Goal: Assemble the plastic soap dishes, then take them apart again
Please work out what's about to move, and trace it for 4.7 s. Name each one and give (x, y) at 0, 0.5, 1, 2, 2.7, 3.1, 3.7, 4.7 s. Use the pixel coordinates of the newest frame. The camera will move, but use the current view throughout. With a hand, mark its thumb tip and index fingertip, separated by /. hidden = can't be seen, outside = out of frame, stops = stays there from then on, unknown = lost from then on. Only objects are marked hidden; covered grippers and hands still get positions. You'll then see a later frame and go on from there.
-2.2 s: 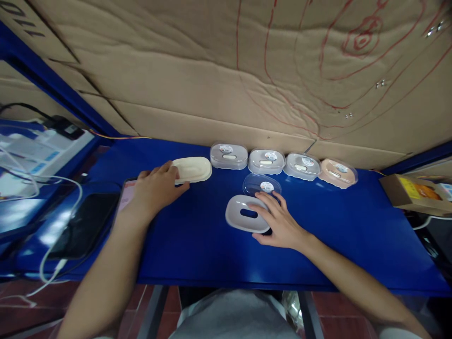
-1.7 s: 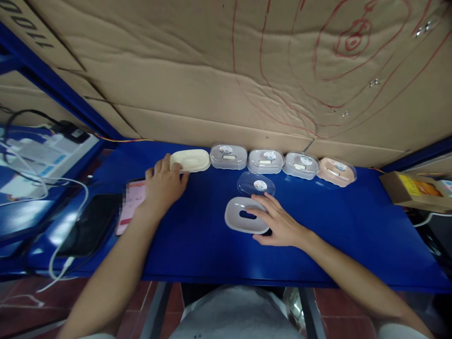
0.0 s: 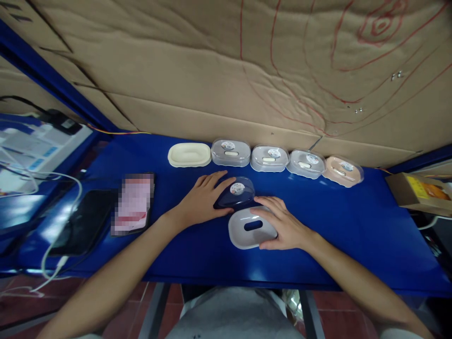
cream soap dish base: (189, 154) (189, 154) (189, 154) (189, 154) (189, 154) (189, 154) (185, 165) (189, 222)
gray slotted soap tray: (251, 227) (252, 221) (253, 210) (251, 220) (251, 218) (251, 218) (251, 216) (261, 193)
clear lid with sticker: (234, 192) (231, 189) (237, 189) (216, 180) (211, 180) (212, 180) (210, 186) (192, 246)
left hand: (231, 207)/(235, 179) (226, 202)/(231, 180) (232, 207)/(233, 181) (208, 193)/(213, 173) (204, 192)/(209, 172) (205, 192)/(209, 172) (207, 195)/(208, 176) (181, 264)/(190, 228)
right hand: (258, 250)/(250, 212) (256, 238)/(249, 209) (257, 228)/(260, 192) (256, 237)/(250, 205) (256, 236)/(250, 207) (256, 235)/(249, 207) (256, 233)/(250, 206) (265, 208)/(264, 190)

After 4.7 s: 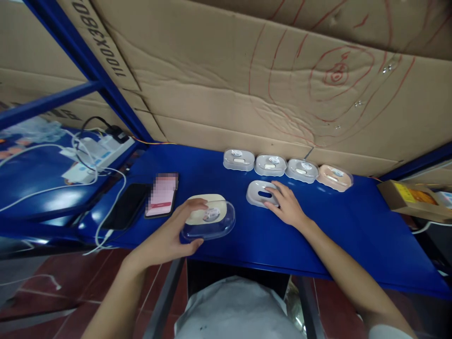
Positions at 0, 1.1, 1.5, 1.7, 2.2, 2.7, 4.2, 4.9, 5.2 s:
gray slotted soap tray: (263, 194) (212, 180) stops
clear lid with sticker: (208, 220) (205, 156) (209, 159) (205, 155) stops
gray slotted soap tray: (239, 162) (239, 162) (239, 162) (239, 162) (239, 162) (235, 163) (211, 152) (225, 161) (233, 157)
cream soap dish base: hidden hidden hidden hidden hidden hidden (212, 157) (226, 168) (224, 165)
left hand: (198, 239)/(206, 211) (206, 161)/(202, 148) (208, 165)/(208, 152) (211, 190)/(215, 174) (210, 215)/(212, 198) (210, 208)/(211, 193) (205, 151)/(201, 140) (224, 168)/(220, 149) (222, 166)/(219, 148)
right hand: (265, 204)/(265, 190) (250, 198)/(249, 182) (249, 210)/(248, 194) (244, 208)/(245, 192) (237, 172)/(238, 158) (238, 175)/(240, 150) (237, 172)/(239, 154) (222, 172)/(221, 149) (230, 155)/(227, 149)

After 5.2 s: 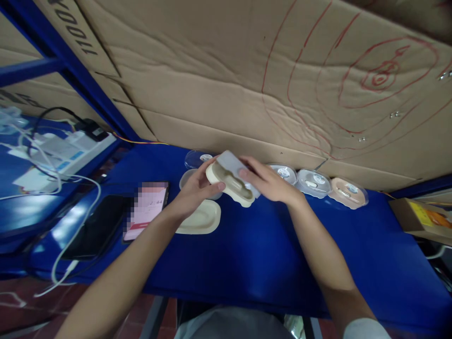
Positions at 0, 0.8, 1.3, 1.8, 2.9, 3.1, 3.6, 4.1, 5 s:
gray slotted soap tray: (239, 170) (241, 191) (236, 189) stops
cream soap dish base: (229, 186) (255, 249) (250, 232) (254, 235) stops
clear lid with sticker: (283, 173) (283, 173) (274, 177) stops
gray slotted soap tray: (284, 178) (284, 178) (284, 178) (275, 181) (257, 201) (256, 202) (251, 198) (244, 191) (285, 206)
cream soap dish base: hidden hidden hidden hidden (256, 204) (257, 204) (253, 199) (244, 197) (247, 199)
left hand: (225, 183)/(221, 157) (242, 271)/(259, 230) (241, 254)/(252, 228) (250, 229)/(260, 208) (253, 228)/(247, 179) (250, 228)/(246, 180) (248, 219)/(243, 181) (235, 214)/(241, 184) (240, 210)/(238, 179)
right hand: (238, 172)/(232, 161) (241, 205)/(234, 174) (275, 193)/(271, 163) (273, 191)/(273, 165) (272, 191)/(273, 166) (268, 196)/(266, 168) (261, 178)/(255, 158) (244, 224)/(236, 170) (280, 222)/(283, 193)

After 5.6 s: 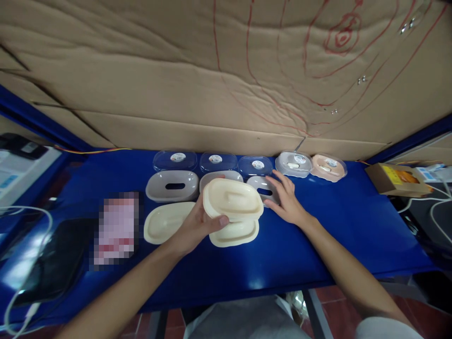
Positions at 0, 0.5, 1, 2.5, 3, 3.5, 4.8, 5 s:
cream soap dish base: (235, 232) (235, 232) hidden (234, 213) (219, 213) stops
cream soap dish base: (233, 200) (244, 206) (256, 213) (279, 213) (289, 213) stops
clear lid with sticker: (294, 162) (294, 162) (294, 162) (294, 162) (294, 165) (293, 171) (260, 221) (290, 175)
gray slotted soap tray: (293, 167) (293, 167) (293, 167) (293, 167) (292, 171) (290, 176) (255, 225) (253, 224)
left hand: (228, 217)/(223, 179) (238, 233)/(230, 185) (241, 247)/(238, 193) (240, 232)/(246, 230) (244, 235)/(247, 232) (243, 235)/(247, 232) (248, 248)/(237, 197) (249, 255)/(239, 200)
right hand: (264, 202)/(265, 177) (276, 186)/(277, 171) (258, 233)/(256, 196) (279, 236)/(268, 207) (292, 183)/(301, 165) (287, 184)/(301, 166) (267, 253)/(281, 199) (287, 198)/(301, 169)

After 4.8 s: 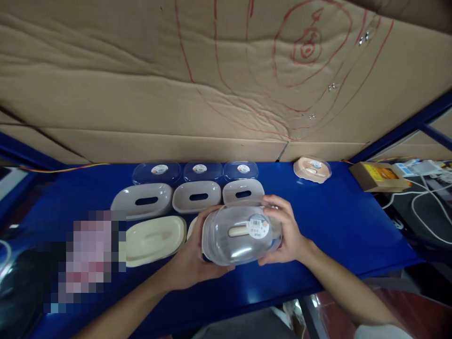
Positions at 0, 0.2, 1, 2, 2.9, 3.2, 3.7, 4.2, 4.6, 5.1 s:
clear lid with sticker: (242, 234) (272, 182) (275, 170) stops
gray slotted soap tray: (239, 237) (236, 237) (236, 235) (283, 192) stops
cream soap dish base: (238, 232) (240, 235) (236, 236) (230, 251) (252, 216) (300, 223) (289, 224) stops
left hand: (232, 263)/(220, 208) (233, 270)/(222, 211) (233, 265)/(219, 213) (239, 279)/(231, 220) (240, 260)/(240, 219) (238, 252)/(242, 235) (234, 243)/(234, 229) (235, 246)/(239, 231) (242, 270)/(249, 251) (243, 270)/(249, 246)
right hand: (253, 266)/(263, 208) (272, 205)/(284, 174) (277, 190)/(277, 168) (287, 206)/(284, 189) (265, 232)/(263, 198) (307, 237)/(305, 211) (289, 235)/(282, 221) (290, 232)/(282, 220) (292, 236)/(284, 217) (310, 179)/(321, 164)

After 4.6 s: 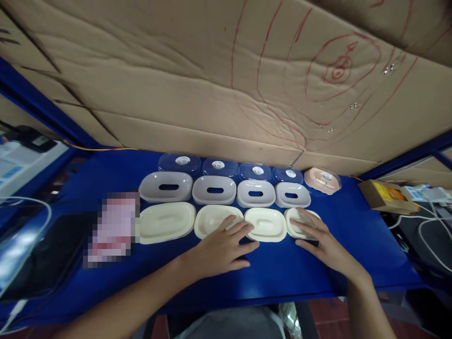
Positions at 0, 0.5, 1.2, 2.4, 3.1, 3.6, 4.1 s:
clear lid with sticker: (323, 178) (323, 180) (302, 192) (324, 183) (316, 180) stops
peach slotted soap tray: (321, 182) (321, 183) (297, 196) (253, 234) (257, 234) (289, 217) (330, 212)
cream soap dish base: hidden hidden (298, 198) (255, 231) (258, 234) (254, 240) (256, 247)
left hand: (249, 265)/(257, 247) (251, 264)/(259, 242) (253, 265)/(242, 198) (251, 271)/(245, 207) (252, 273)/(244, 206) (252, 279)/(249, 207) (255, 286)/(256, 215)
right hand: (299, 240)/(292, 221) (320, 189)/(331, 177) (300, 217)/(314, 181) (333, 190)/(337, 181) (282, 252)/(284, 196) (296, 232)/(290, 199) (326, 218)/(327, 204)

